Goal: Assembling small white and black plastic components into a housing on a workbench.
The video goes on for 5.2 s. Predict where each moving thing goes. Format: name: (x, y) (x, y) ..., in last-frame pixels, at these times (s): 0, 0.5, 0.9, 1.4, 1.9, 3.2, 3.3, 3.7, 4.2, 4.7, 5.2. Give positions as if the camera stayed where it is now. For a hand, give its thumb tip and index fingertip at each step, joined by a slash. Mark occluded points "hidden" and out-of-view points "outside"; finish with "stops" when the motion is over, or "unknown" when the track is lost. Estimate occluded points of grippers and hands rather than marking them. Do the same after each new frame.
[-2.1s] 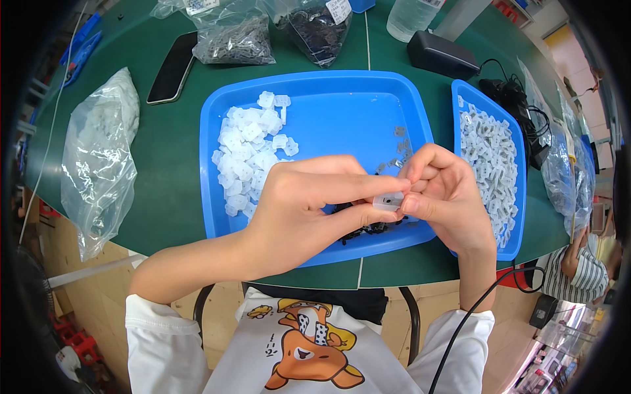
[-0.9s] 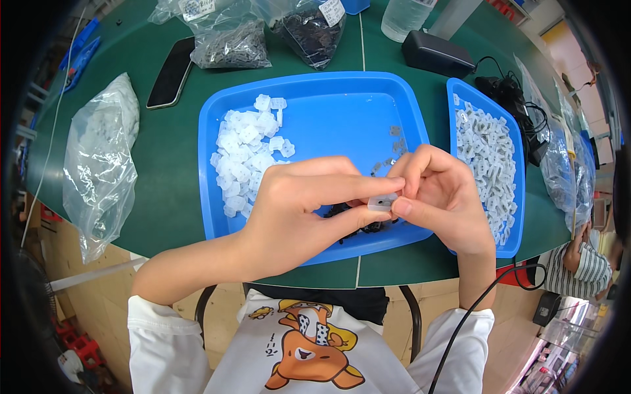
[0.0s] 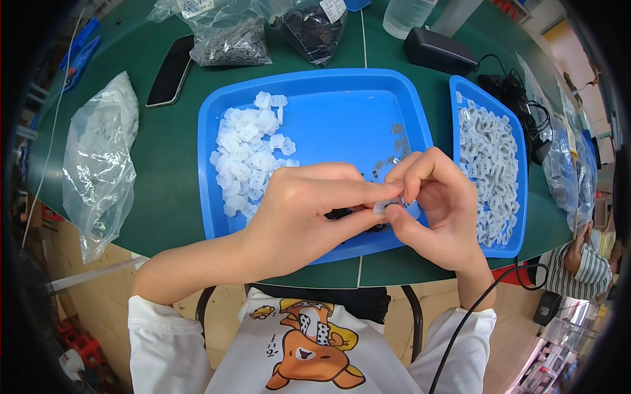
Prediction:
large blue plastic tray: (317, 163) (317, 163) (317, 163) (317, 163) (317, 163) (323, 184) (328, 191) stops
translucent white plastic housing: (387, 205) (392, 211) (393, 217) (389, 206) hidden hidden hidden hidden hidden hidden hidden
translucent white plastic housing: hidden hidden hidden hidden hidden hidden hidden (313, 125) (317, 128) (341, 146) (345, 149)
left hand: (369, 217)/(395, 184) (377, 231)/(399, 194) (377, 236)/(403, 198) (374, 222)/(399, 189) (344, 180)/(368, 130) (313, 200)/(357, 185) (317, 206)/(358, 194) (301, 147)/(317, 124) (302, 145)/(313, 130) (337, 160)/(346, 139) (346, 156)/(352, 142)
right hand: (387, 214)/(408, 198) (415, 224)/(417, 206) (412, 222)/(418, 213) (407, 214)/(417, 198) (428, 160)/(439, 152) (402, 177)/(403, 172) (397, 183)/(398, 176) (369, 229)/(364, 219) (369, 214)/(365, 206) (371, 217)/(364, 212) (379, 194)/(373, 186)

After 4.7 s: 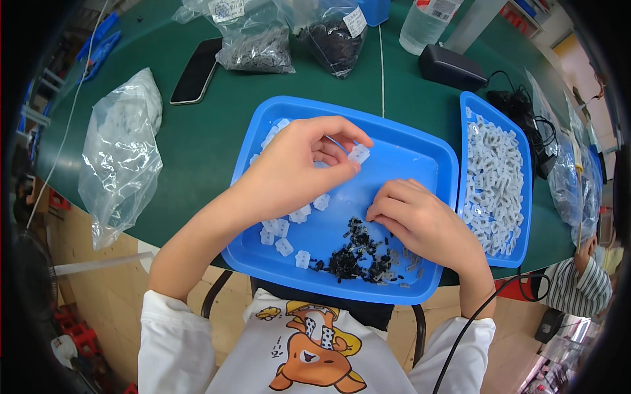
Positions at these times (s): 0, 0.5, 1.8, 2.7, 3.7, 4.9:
translucent white plastic housing: (359, 154) (362, 156) (378, 178) (378, 182) (379, 191) (382, 170)
small black plastic pin: hidden hidden (391, 184) (384, 184) (381, 195) hidden
left hand: (355, 166)/(364, 147) (364, 162)/(369, 150) (365, 183)/(380, 167) (373, 193)/(383, 174) (373, 198)/(359, 170) (373, 180)/(374, 170)
right hand: (383, 222)/(377, 216) (391, 200)/(386, 192) (401, 191)/(402, 182) (388, 191)/(397, 175) (381, 204)/(383, 184) (404, 202)/(401, 185)

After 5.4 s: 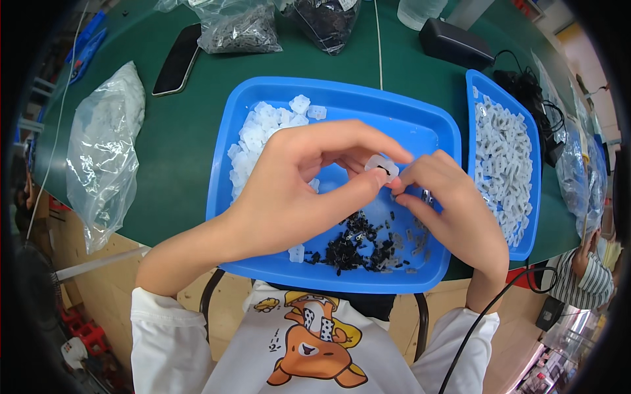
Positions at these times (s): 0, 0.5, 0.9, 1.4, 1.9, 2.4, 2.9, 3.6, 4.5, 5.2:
translucent white plastic housing: (382, 167) (388, 172) (388, 176) (387, 181) (391, 187) (389, 196) (393, 187) (393, 198) (385, 200) (392, 195)
small black plastic pin: (382, 169) (390, 171) (390, 174) (389, 179) (393, 185) (390, 193) (392, 186) hidden hidden hidden
small metal clip: hidden (410, 183) (406, 180) (402, 180) (407, 183) (402, 194) (406, 190) (399, 198) hidden (396, 195)
left hand: (373, 183)/(390, 156) (374, 190)/(398, 151) (376, 193)/(404, 160) (377, 197)/(403, 164) (379, 199)/(407, 168) (378, 207)/(407, 182) (379, 209)/(406, 175) (378, 216)/(409, 187) (373, 210)/(405, 189) (380, 214)/(410, 184)
right hand: (408, 203)/(403, 190) (412, 195)/(419, 178) (413, 191)/(419, 174) (407, 188)/(415, 171) (412, 197)/(428, 164) (407, 197)/(420, 169) (417, 197)/(419, 162) (406, 204)/(410, 171) (394, 204)/(388, 178) (409, 194)/(396, 169)

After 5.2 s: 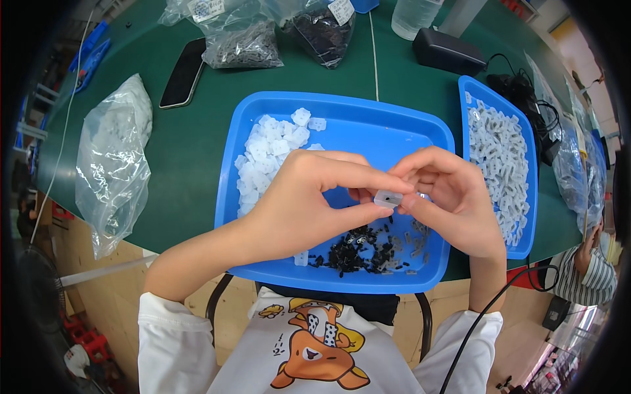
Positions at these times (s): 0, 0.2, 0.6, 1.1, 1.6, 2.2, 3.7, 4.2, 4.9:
left hand: (378, 217)/(405, 188) (375, 214)/(404, 187) (372, 208)/(397, 187) (361, 206)/(388, 167) (346, 189)/(344, 136) unknown
right hand: (405, 197)/(391, 174) (401, 196)/(387, 175) (398, 198)/(381, 169) (385, 200)/(377, 162) (424, 179)/(419, 166) (470, 180)/(474, 150) (401, 195)/(400, 173) (383, 184)/(382, 173) (374, 202)/(371, 196)

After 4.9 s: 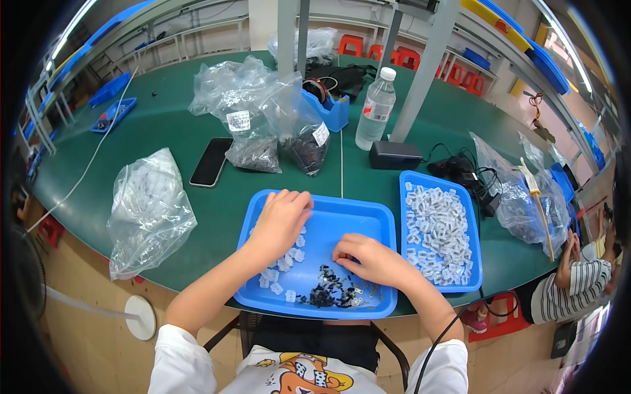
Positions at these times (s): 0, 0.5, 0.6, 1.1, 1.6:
left hand: (307, 216)/(309, 209) (329, 223)/(331, 207) (330, 226)/(332, 208) (329, 218)/(334, 209) (329, 217)/(337, 214)

